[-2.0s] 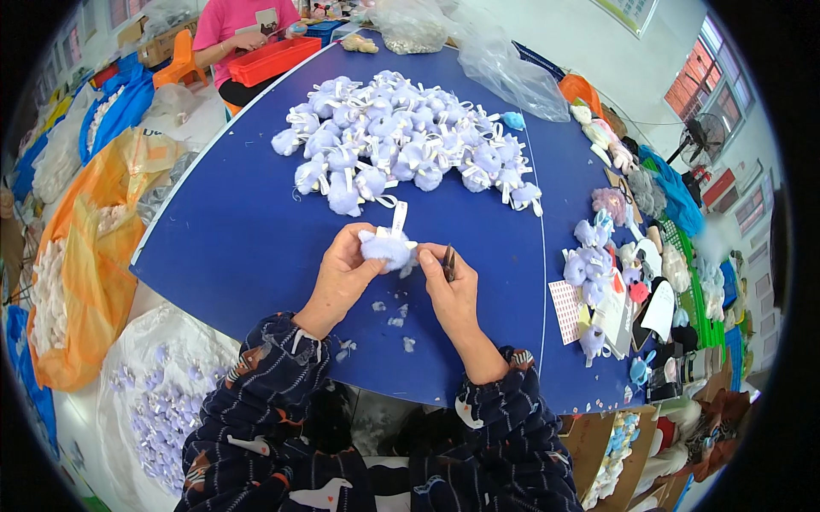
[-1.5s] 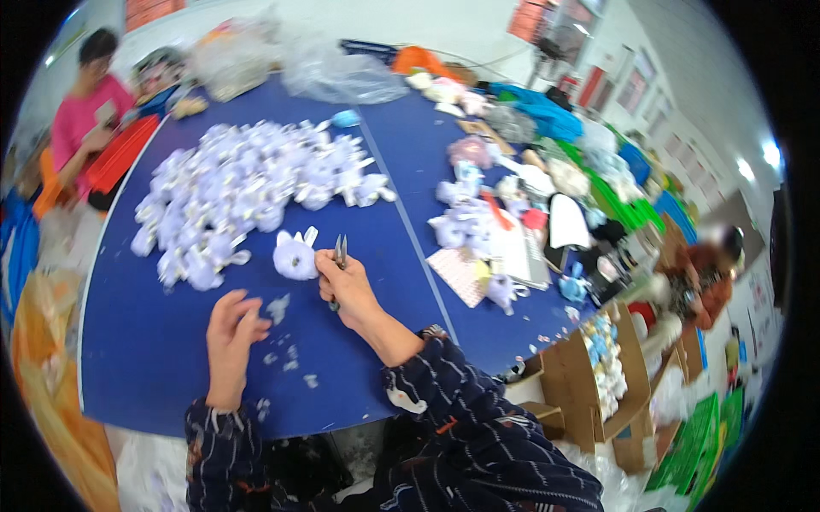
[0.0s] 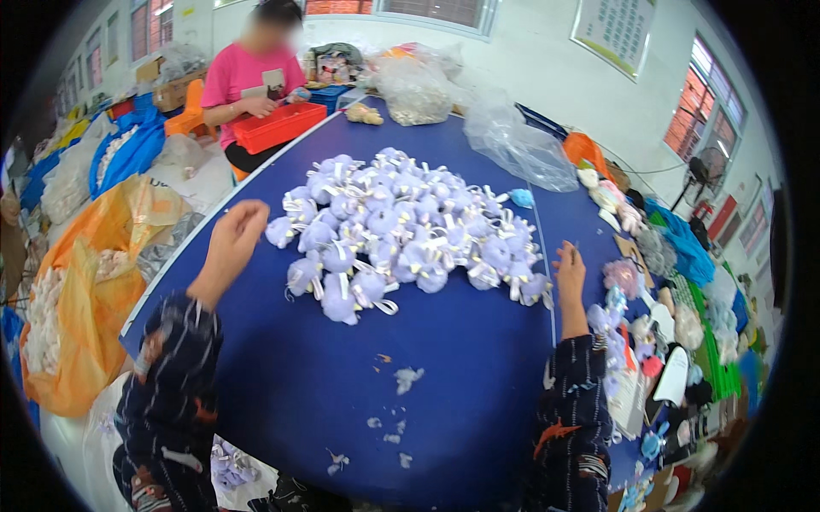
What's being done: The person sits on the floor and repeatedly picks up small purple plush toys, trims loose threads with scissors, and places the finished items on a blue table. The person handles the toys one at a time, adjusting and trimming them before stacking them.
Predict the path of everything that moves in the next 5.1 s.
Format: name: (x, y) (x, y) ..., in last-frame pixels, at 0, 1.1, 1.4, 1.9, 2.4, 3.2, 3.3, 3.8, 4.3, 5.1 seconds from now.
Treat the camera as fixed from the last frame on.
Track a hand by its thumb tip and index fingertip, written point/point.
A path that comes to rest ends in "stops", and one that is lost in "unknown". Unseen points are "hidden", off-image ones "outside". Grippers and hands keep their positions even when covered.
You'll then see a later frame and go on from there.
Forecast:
small dark thread scissors: (571, 253) (449, 228) (448, 259) (511, 292) (505, 440) outside outside outside outside outside
heap of purple plush toys: (404, 230) (376, 311) (364, 344) stops
small purple plush toy: hidden hidden hidden (286, 390) (291, 387) (332, 477) (335, 482) (341, 500) outside outside
left hand: (264, 216)/(267, 214) (356, 219)/(360, 204) (345, 241)/(346, 219) (277, 260)/(279, 240) (290, 421)/(274, 388) (329, 504)/(318, 495) (330, 509)/(320, 500) outside/(333, 510) outside/(332, 509) outside
right hand: (568, 246)/(561, 244) (434, 231)/(430, 220) (433, 260)/(430, 249) (499, 292)/(494, 280) (485, 430)/(479, 418) outside/(328, 510) outside outside outside outside

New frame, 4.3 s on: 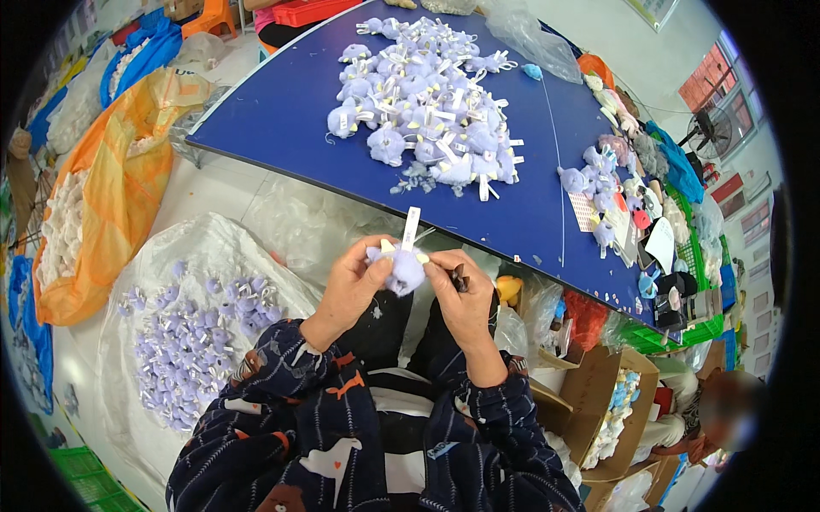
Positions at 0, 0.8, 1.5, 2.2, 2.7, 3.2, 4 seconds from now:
small dark thread scissors: (457, 276) (432, 294) (422, 302) (426, 302) (409, 309) (465, 163) (460, 267)
small purple plush toy: (401, 269) (395, 283) (383, 291) (378, 275) (365, 284) hidden hidden
small purple plush toy: (452, 170) (452, 170) (452, 170) (452, 170) (452, 170) (452, 161) (404, 269)
left hand: (390, 264)/(392, 243) (369, 271)/(395, 257) (358, 263)/(400, 262) (389, 290)/(383, 263) (372, 290)/(370, 264) (247, 244)/(282, 241) (387, 279)/(387, 250)
right hand: (428, 267)/(428, 257) (406, 295)/(408, 266) (396, 304)/(402, 284) (400, 299)/(407, 296) (388, 308)/(391, 308) (453, 163)/(463, 164) (447, 272)/(425, 261)

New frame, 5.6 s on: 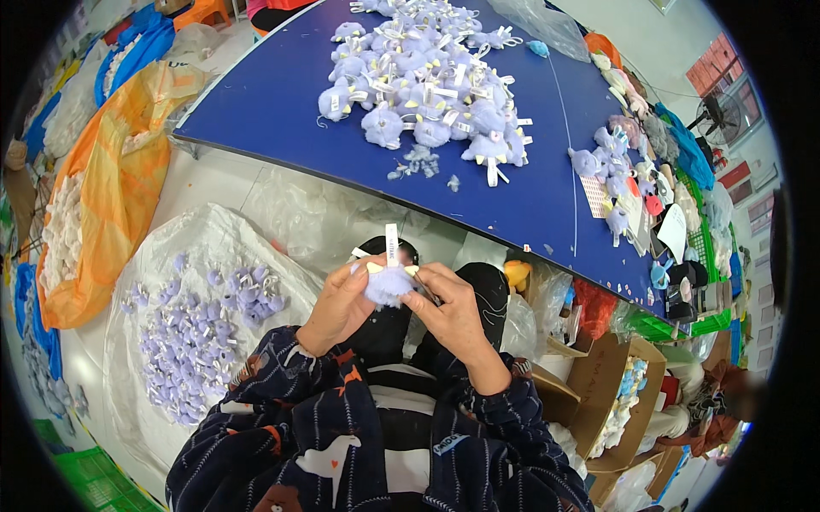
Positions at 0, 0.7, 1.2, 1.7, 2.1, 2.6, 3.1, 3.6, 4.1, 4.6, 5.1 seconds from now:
small dark thread scissors: (432, 296) (416, 288) (495, 175) (480, 241) (438, 284) (460, 269) (423, 301) (413, 306) (440, 288) (437, 305) (433, 313)
small purple plush toy: (388, 283) (376, 264) hidden hidden hidden hidden hidden hidden hidden hidden hidden
small purple plush toy: (487, 150) (487, 150) (483, 150) (403, 261) (397, 253) (399, 274) (396, 280) (388, 299) (398, 292) (397, 304) (390, 310)
left hand: (366, 270)/(392, 258) (372, 269)/(377, 244) (308, 253)/(349, 256) (414, 281)/(409, 240) (398, 273)/(395, 235) (395, 289)/(394, 251) (386, 279)/(397, 261) (378, 277)/(400, 268) (386, 313)/(386, 271) (382, 321)/(388, 282) (373, 320)/(385, 290)
right hand: (402, 295)/(411, 276) (389, 290)/(391, 288) (483, 170)/(490, 172) (459, 246)/(442, 246) (408, 275)/(415, 263) (422, 278)/(423, 260) (405, 306)/(415, 266) (410, 306)/(407, 283) (412, 294)/(411, 284) (408, 309)/(412, 296) (403, 318)/(410, 307)

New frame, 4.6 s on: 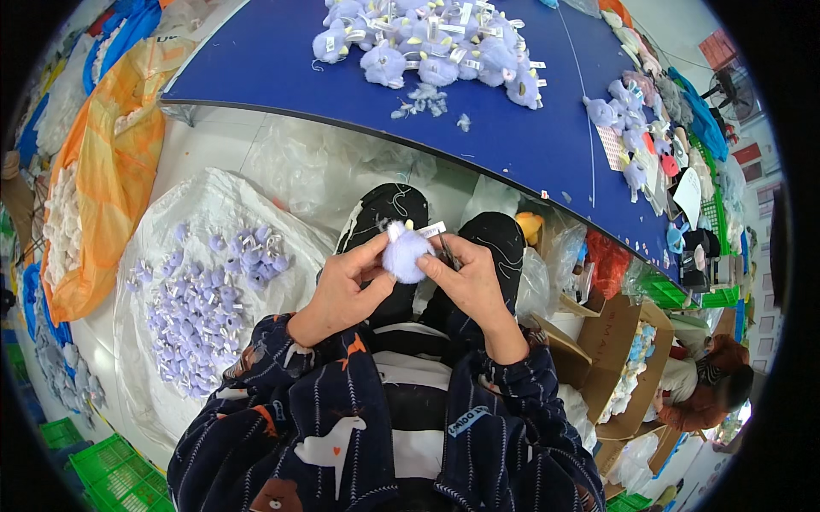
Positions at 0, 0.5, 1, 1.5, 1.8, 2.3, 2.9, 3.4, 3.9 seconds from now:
small dark thread scissors: (450, 256) (445, 265) (438, 258) (441, 259) (450, 251) (448, 227) (434, 240) (421, 253) (524, 88)
small purple plush toy: (406, 255) (398, 262) (395, 261) (384, 247) (387, 250) (400, 255) (379, 244) (375, 253) hidden
left hand: (390, 275)/(395, 231) (380, 274)/(392, 240) (391, 277)/(394, 231) (380, 258)/(381, 213) (383, 255)/(386, 218) (390, 272)/(399, 236) (393, 254)/(385, 221) (383, 261)/(387, 246) (255, 265)/(232, 238)
right hand: (418, 260)/(422, 247) (413, 271)/(420, 259) (409, 262)/(417, 254) (413, 261)/(416, 241) (417, 253)/(421, 245) (424, 219)/(420, 233) (405, 244)/(409, 234) (399, 250)/(410, 243) (502, 86)/(503, 93)

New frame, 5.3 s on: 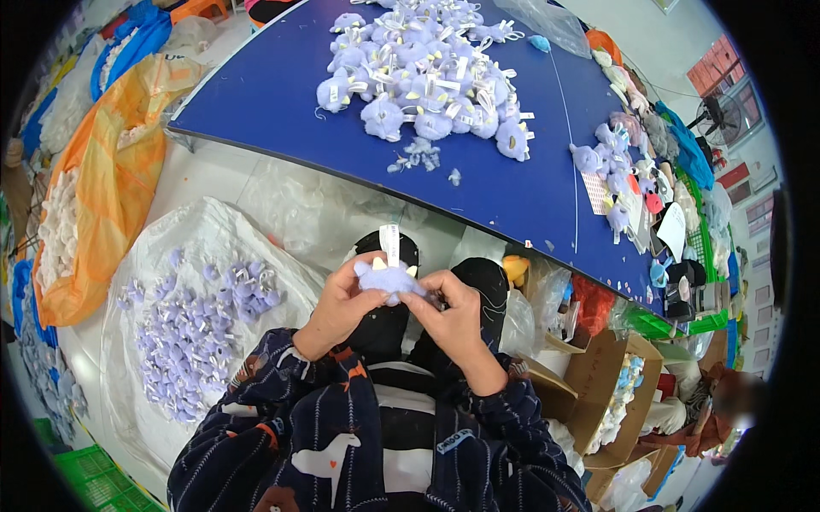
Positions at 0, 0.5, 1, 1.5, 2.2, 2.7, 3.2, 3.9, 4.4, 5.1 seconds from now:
small dark thread scissors: (436, 300) (503, 260) (422, 290) (481, 285) (506, 274) (432, 303) (585, 299) (449, 290) (450, 296) (451, 252)
small purple plush toy: (388, 280) (385, 280) (383, 290) (383, 286) (382, 288) (379, 291) (375, 291) (392, 310) (391, 288) (388, 235)
left hand: (385, 293)/(388, 258) (379, 292)/(383, 250) (383, 299)/(393, 268) (377, 293)/(383, 261) (371, 295)/(385, 263) (375, 301)/(387, 271) (363, 300)/(375, 265) (393, 315)/(399, 290) (370, 274)/(393, 258) (379, 249)/(380, 212)
right hand: (406, 296)/(418, 292) (478, 263)/(474, 280) (410, 291)/(417, 288) (463, 284)/(468, 269) (491, 280)/(488, 289) (406, 299)/(409, 299) (575, 295)/(573, 297) (417, 290)/(419, 300) (413, 297)/(416, 289) (418, 247)/(420, 237)

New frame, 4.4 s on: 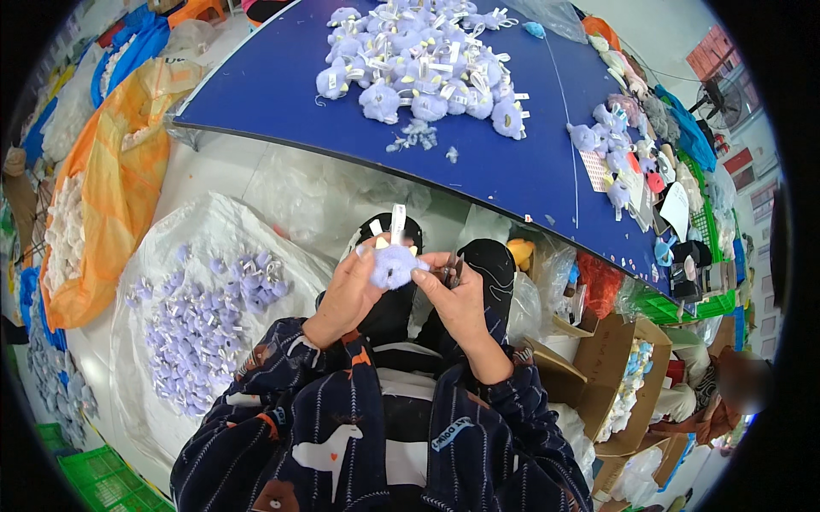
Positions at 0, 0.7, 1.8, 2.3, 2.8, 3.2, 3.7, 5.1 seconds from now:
small dark thread scissors: (452, 271) (451, 226) (449, 253) (488, 275) (463, 255) (459, 252) (447, 237) (459, 254)
small purple plush toy: (393, 265) (388, 212) (387, 224) (404, 242) (409, 264) (411, 270) (405, 266) (408, 246)
left hand: (372, 250)/(395, 236) (380, 226)/(380, 191) (377, 233)/(386, 214) (398, 259)/(397, 223) (400, 276)/(409, 245) (397, 277)/(407, 246) (392, 272)/(402, 239) (404, 256)/(407, 228)
right hand: (415, 273)/(418, 266) (418, 222)/(420, 213) (421, 243)/(429, 247) (459, 276)/(460, 261) (430, 260)/(439, 260) (433, 262)/(440, 260) (425, 257)/(434, 251) (438, 252)/(440, 245)

